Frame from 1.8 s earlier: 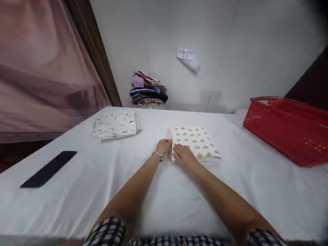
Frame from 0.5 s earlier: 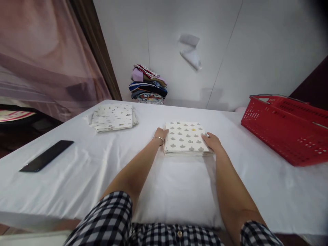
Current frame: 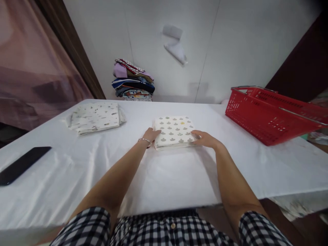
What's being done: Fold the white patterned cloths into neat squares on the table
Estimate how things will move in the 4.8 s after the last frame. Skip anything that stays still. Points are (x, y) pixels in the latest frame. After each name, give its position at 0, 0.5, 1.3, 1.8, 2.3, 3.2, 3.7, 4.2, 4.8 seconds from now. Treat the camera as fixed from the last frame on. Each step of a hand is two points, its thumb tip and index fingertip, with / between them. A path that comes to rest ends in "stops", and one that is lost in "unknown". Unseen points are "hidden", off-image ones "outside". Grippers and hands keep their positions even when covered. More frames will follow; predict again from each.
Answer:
right hand: (193, 143)/(190, 132) (196, 141)/(191, 134) (197, 140)/(192, 133) (201, 139)/(195, 132) (199, 141)/(194, 134) (181, 148)/(178, 138) (181, 149)/(177, 140) (165, 153)/(163, 141) (160, 152)/(157, 141)

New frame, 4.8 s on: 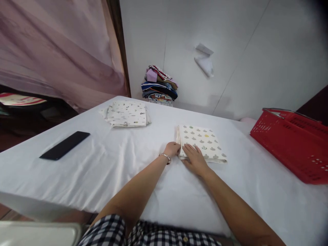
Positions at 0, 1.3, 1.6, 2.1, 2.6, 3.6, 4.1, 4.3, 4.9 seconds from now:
folded white cloth with gray motifs: (200, 143) (200, 141) (199, 142) (200, 142) (195, 144) (196, 144) (201, 140) (202, 139) (204, 115)
right hand: (184, 160)/(181, 148) (184, 159)/(181, 147) (183, 159)/(181, 147) (183, 160)/(181, 147) (199, 131)/(202, 126) (208, 129)/(212, 130) (216, 123)/(216, 113) (223, 124)/(221, 111) (235, 107)/(236, 92)

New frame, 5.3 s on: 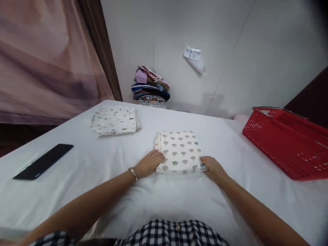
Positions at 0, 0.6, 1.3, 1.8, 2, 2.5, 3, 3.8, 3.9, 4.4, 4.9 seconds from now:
folded white cloth with gray motifs: (179, 151) (178, 153) (180, 153) (176, 154) stops
left hand: (158, 162)/(166, 161) (155, 161)/(159, 159) (160, 149)/(159, 152) (161, 150)/(158, 150) (161, 149)/(159, 151) (160, 149)/(159, 151) (165, 152)/(158, 158) (163, 166)/(152, 172) (162, 167)/(151, 173) (161, 164)/(155, 175) (162, 165)/(155, 177)
right hand: (206, 165)/(201, 161) (203, 166)/(198, 161) (173, 164)/(169, 159) (162, 137)/(163, 141) (158, 139)/(162, 142) (160, 139)/(160, 143) (159, 140)/(159, 143) (157, 142)/(156, 143) (157, 142)/(156, 142) (159, 143)/(158, 141) (155, 152)/(160, 154)

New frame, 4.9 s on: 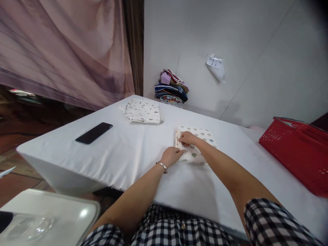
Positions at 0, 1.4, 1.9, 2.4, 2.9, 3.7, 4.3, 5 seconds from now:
left hand: (185, 150)/(178, 159) (186, 150)/(176, 158) (178, 145)/(178, 153) (178, 148)/(178, 149) (179, 149)/(180, 151) (177, 146)/(178, 149) (181, 146)/(177, 154) (179, 146)/(178, 155)
right hand: (177, 141)/(182, 143) (180, 139)/(181, 139) (178, 140)/(180, 142) (180, 141)/(181, 142) (177, 142)/(179, 142) (179, 139)/(178, 139) (177, 138)/(178, 139) (219, 151)/(218, 150)

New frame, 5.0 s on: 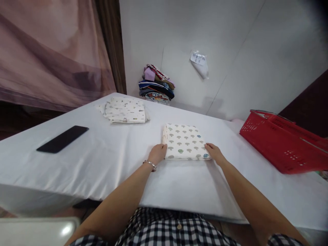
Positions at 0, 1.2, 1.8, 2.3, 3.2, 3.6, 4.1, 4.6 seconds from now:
left hand: (166, 145)/(165, 154) (166, 146)/(167, 152) (166, 146)/(167, 152) (166, 146)/(167, 152) (165, 148)/(167, 144) stops
right hand: (206, 145)/(205, 145) (166, 135)/(168, 139) (166, 136)/(166, 138) (166, 139)/(167, 143) (168, 130)/(169, 132) (165, 130)/(166, 131) (164, 129)/(163, 131) (163, 132)/(160, 128)

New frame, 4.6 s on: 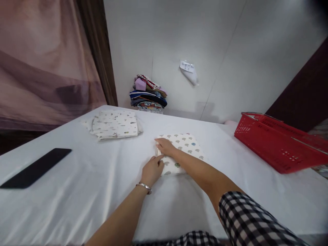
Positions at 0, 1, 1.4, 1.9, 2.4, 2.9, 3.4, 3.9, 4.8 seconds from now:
left hand: (161, 162)/(163, 157) (174, 149)/(167, 142) (174, 151)/(166, 144) (177, 141)/(168, 135) (176, 140)/(168, 135) (174, 150)/(171, 145) (158, 162)/(156, 163) (166, 171)/(161, 176) (165, 163)/(161, 170)
right hand: (157, 145)/(154, 140) (171, 146)/(167, 142) (186, 147)/(186, 142) (183, 140)/(185, 135) (186, 140)/(186, 135) (193, 154)/(192, 148) (203, 157)/(200, 152) (199, 161)/(195, 158) (200, 159)/(198, 156)

